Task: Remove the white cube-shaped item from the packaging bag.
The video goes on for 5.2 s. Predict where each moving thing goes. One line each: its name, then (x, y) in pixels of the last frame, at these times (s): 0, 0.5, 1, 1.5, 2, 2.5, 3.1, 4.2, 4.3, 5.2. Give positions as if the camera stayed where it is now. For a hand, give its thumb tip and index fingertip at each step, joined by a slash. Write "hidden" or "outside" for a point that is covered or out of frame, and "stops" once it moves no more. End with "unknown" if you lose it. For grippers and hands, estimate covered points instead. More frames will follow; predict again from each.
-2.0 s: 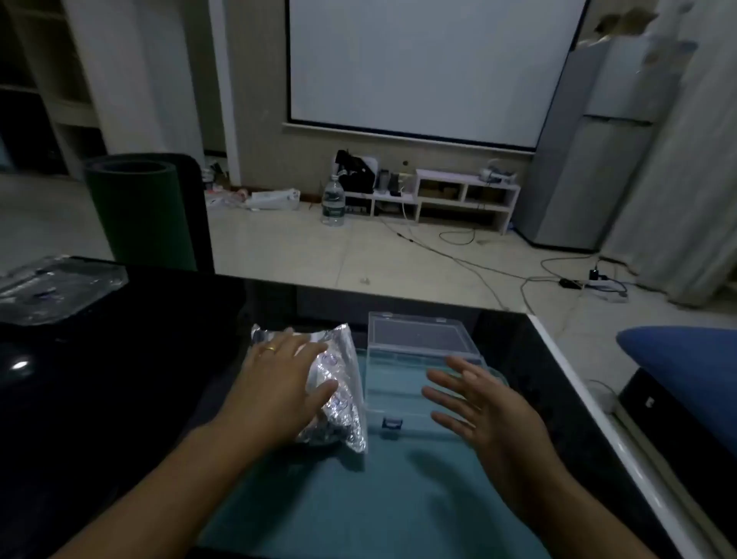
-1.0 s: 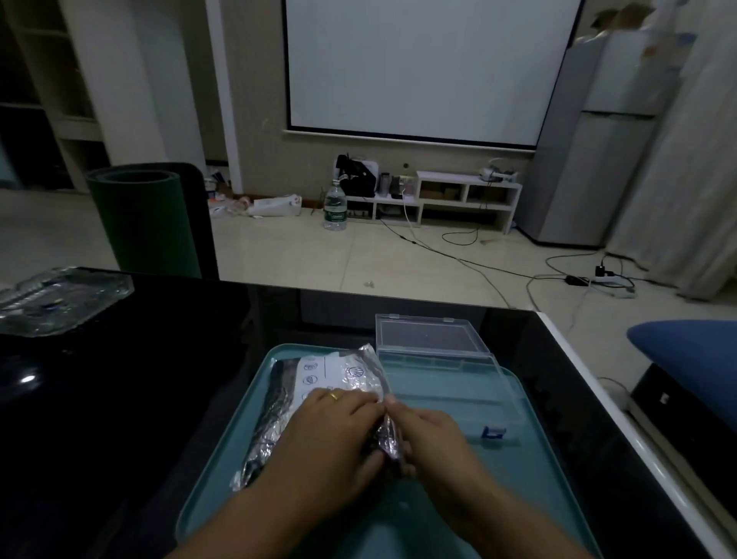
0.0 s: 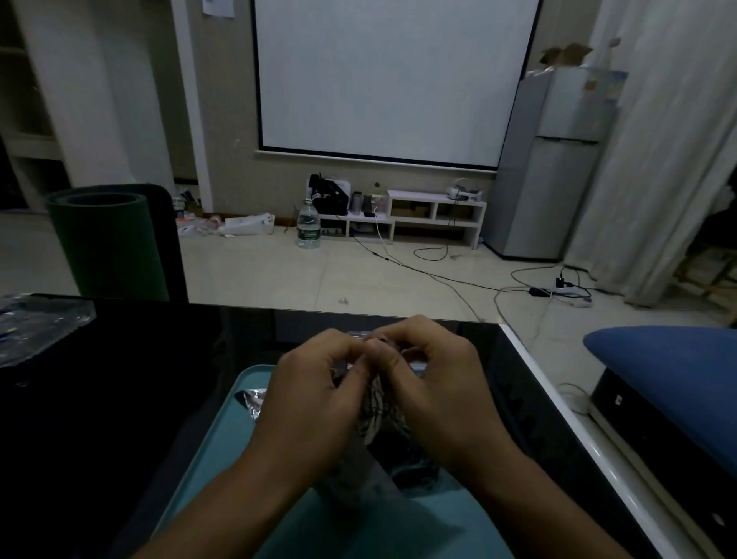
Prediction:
silver foil packaging bag: (366, 432) (355, 419) (318, 383) (338, 417) (349, 393) (359, 420) (342, 400) (288, 399) (292, 400) (292, 386)
large bunch of white pads: hidden hidden hidden hidden hidden hidden (427, 386) (413, 491) (404, 501) (371, 517)
left hand: (375, 350)/(386, 353) (342, 328)/(350, 335) (256, 308)/(269, 320) (342, 367)/(357, 369) (307, 371)/(319, 391) (327, 368)/(313, 364) (298, 357)/(303, 364) (239, 369)/(255, 373) (242, 369)/(260, 375) (241, 363)/(261, 364)
right hand: (370, 342)/(364, 338) (375, 346)/(373, 349) (408, 398)/(402, 383) (327, 453)/(340, 355) (342, 431)/(355, 370) (389, 396)/(362, 405) (393, 382)/(388, 384) (404, 538)/(389, 450) (394, 537)/(371, 441) (402, 517)/(397, 448)

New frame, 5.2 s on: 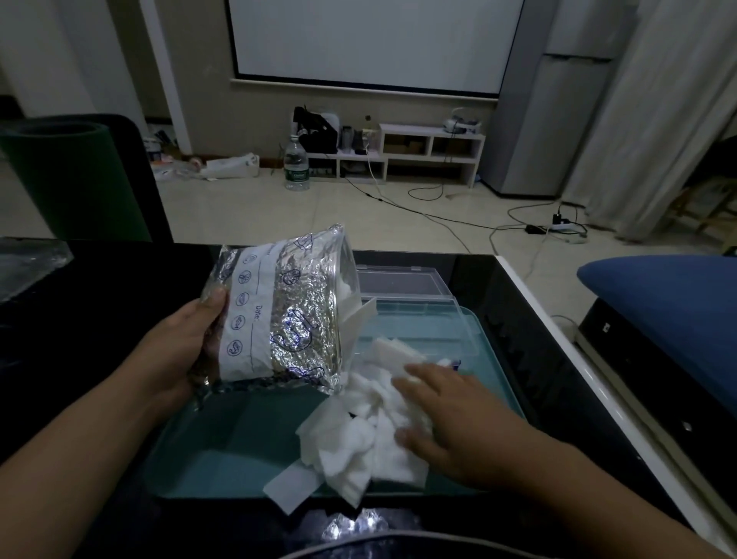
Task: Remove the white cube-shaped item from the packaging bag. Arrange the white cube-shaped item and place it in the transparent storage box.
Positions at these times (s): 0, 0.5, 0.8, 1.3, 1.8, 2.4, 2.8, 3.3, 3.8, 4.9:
silver foil packaging bag: (281, 313) (306, 322) (349, 335) (353, 354) (361, 368) (270, 325) (266, 340) stops
large bunch of white pads: (363, 426) (372, 435) (372, 435) (372, 435) (372, 435) (372, 435) (361, 428) (423, 419) (428, 412) (421, 405)
small bunch of white pads: hidden hidden hidden hidden hidden (419, 331) (429, 356) (446, 340) hidden hidden
left hand: (224, 290)/(247, 293) (250, 289)/(271, 298) (300, 296)/(316, 304) (311, 304)/(319, 308) (323, 318)/(324, 317) (220, 299)/(236, 300) (233, 315)/(220, 313) (409, 489)/(411, 399) (413, 454)/(416, 382) (401, 415)/(404, 350)
right hand: (395, 429)/(390, 369) (425, 330)/(415, 296) (359, 387)/(378, 293) (344, 404)/(334, 344) (350, 413)/(347, 365) (417, 333)/(425, 304) (397, 410)/(418, 354) (439, 312)/(469, 271) (411, 348)/(423, 322) (410, 346)/(419, 329)

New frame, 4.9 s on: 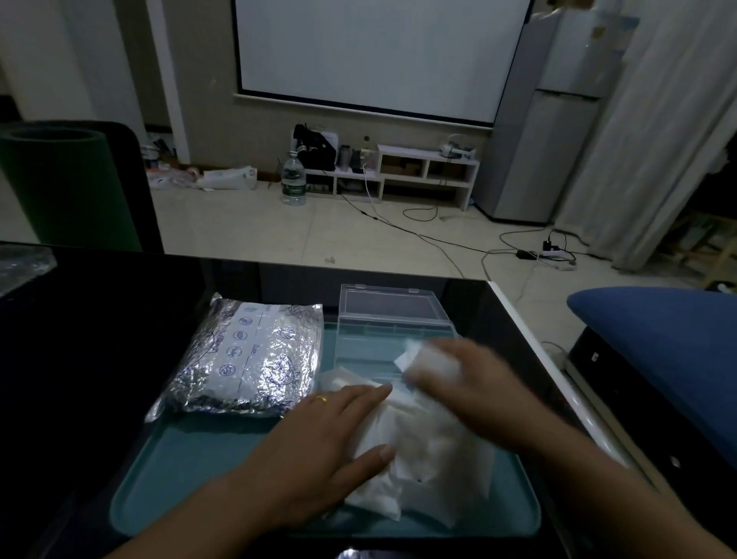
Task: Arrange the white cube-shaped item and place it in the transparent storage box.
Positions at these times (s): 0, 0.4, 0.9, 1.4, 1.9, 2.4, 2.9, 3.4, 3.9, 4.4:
large bunch of white pads: (415, 452) (432, 450) (410, 448) (411, 456) (412, 453) (386, 453) (392, 455) stops
stack of white pads: hidden hidden hidden hidden hidden hidden (395, 362) (371, 370) (362, 376) (368, 376)
left hand: (391, 452)/(396, 380) (406, 455)/(401, 408) (400, 481)/(407, 430) (374, 432)/(364, 399) (395, 477)/(402, 410) (361, 395)/(375, 366) (373, 336)/(392, 347) (352, 352)/(383, 367) (354, 353)/(380, 364) (357, 351)/(389, 356)
right hand: (402, 377)/(412, 358) (423, 347)/(435, 361) (384, 341)/(393, 344) (446, 401)/(440, 377) (429, 456)/(426, 400) (392, 428)/(392, 395) (411, 341)/(409, 336) (401, 354)/(398, 344) (366, 379)/(378, 307) (348, 419)/(371, 315)

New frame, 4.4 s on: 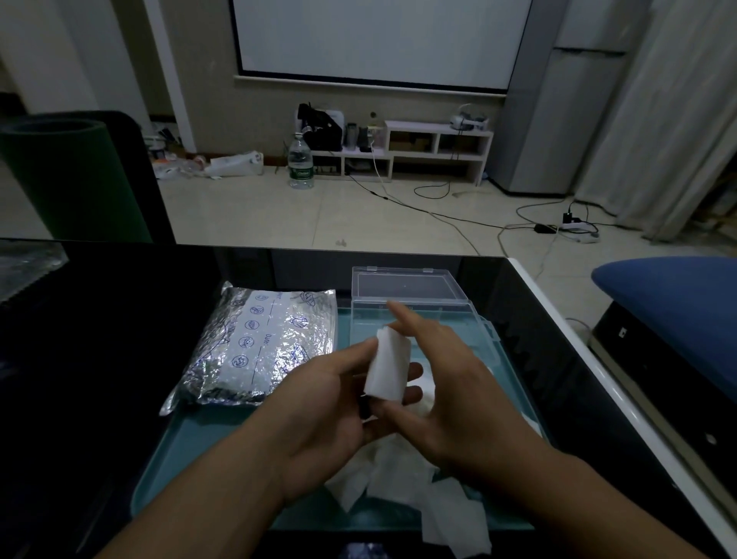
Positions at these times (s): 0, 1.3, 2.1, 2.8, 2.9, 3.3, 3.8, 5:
stack of white pads: (387, 365) (343, 375) (344, 376) (380, 401) (381, 402) (380, 387) (372, 382) (386, 386)
white square pad: hidden (441, 395) (453, 392) (397, 394) (396, 395) hidden hidden hidden
left hand: (374, 338)/(408, 342) (334, 322)/(380, 338) (336, 325)/(380, 341) (377, 336)/(428, 362) (373, 335)/(426, 358) (359, 330)/(405, 359) (353, 333)/(405, 346) (378, 339)/(421, 342)
right hand: (366, 411)/(388, 300) (427, 393)/(452, 404) (455, 359)/(461, 363) (393, 355)/(387, 354) (387, 353)/(377, 327) (361, 440)/(378, 306) (368, 423)/(373, 310) (367, 430)/(373, 310)

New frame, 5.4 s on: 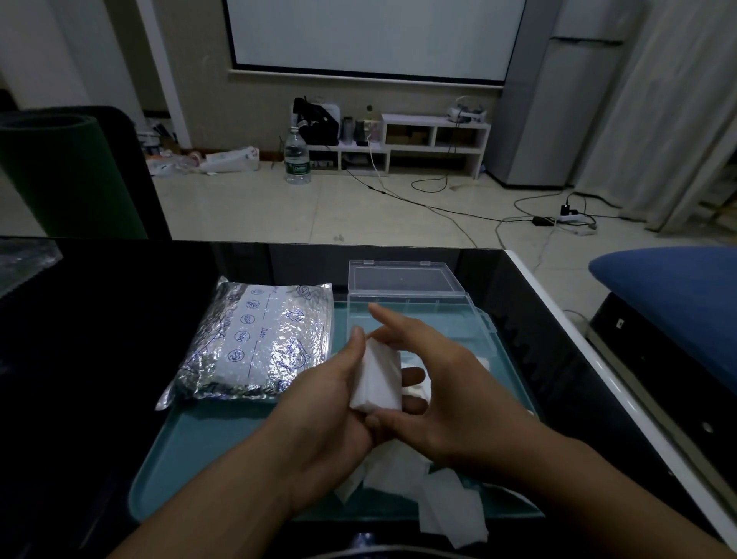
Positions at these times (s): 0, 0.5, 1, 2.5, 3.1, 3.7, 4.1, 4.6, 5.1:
stack of white pads: (377, 376) (373, 382) (346, 378) (362, 382) (370, 381) (375, 380) (366, 379) (338, 374) (342, 373)
white square pad: hidden hidden hidden hidden hidden hidden hidden (449, 385) (464, 375)
left hand: (371, 328)/(415, 339) (387, 381)/(408, 363) (362, 357)/(372, 332) (347, 329)/(385, 329) (355, 334)/(394, 335) (363, 330)/(403, 340) (387, 374)/(400, 335) (324, 319)/(362, 342) (326, 323)/(369, 340)
right hand: (363, 418)/(367, 300) (353, 428)/(366, 300) (413, 356)/(407, 311) (385, 363)/(398, 379) (376, 369)/(387, 335) (363, 428)/(366, 303) (365, 419)/(378, 288) (426, 381)/(433, 359) (458, 354)/(455, 354)

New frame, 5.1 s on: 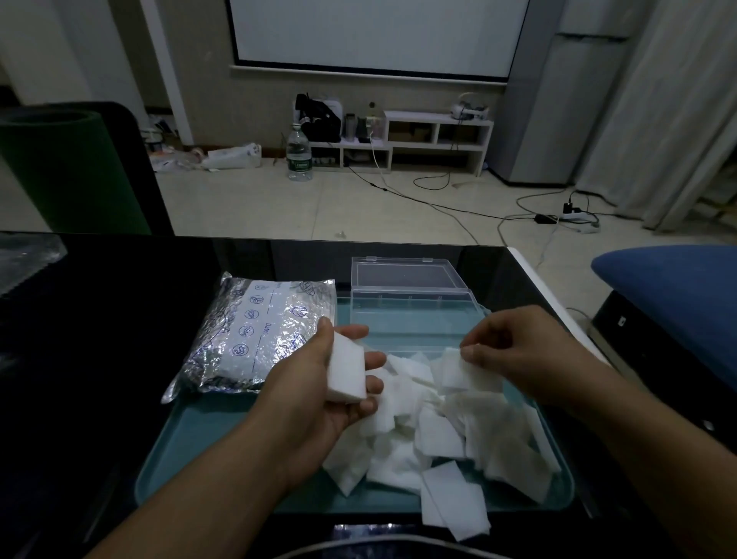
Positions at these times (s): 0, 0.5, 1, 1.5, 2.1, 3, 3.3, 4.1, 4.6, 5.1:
stack of white pads: (347, 368) (364, 365) (366, 362) (375, 381) (378, 382) (370, 381) (369, 385) (373, 396) stops
white square pad: (468, 370) (388, 352) hidden hidden hidden hidden hidden hidden hidden hidden
left hand: (331, 318)/(373, 335) (347, 323)/(377, 317) (351, 325)/(377, 320) (363, 337)/(396, 337) (369, 333)/(406, 346) (398, 373)/(413, 357) (406, 368)/(415, 364) (415, 394)/(418, 378) (406, 376)/(421, 365) (406, 382)/(421, 375)
right hand: (461, 349)/(458, 349) (403, 349)/(398, 360) (369, 395)/(370, 344) (375, 420)/(383, 369) (376, 420)/(388, 366) (361, 428)/(374, 298) (355, 438)/(364, 300) (353, 443)/(349, 315) (355, 435)/(361, 308) (360, 439)/(358, 307)

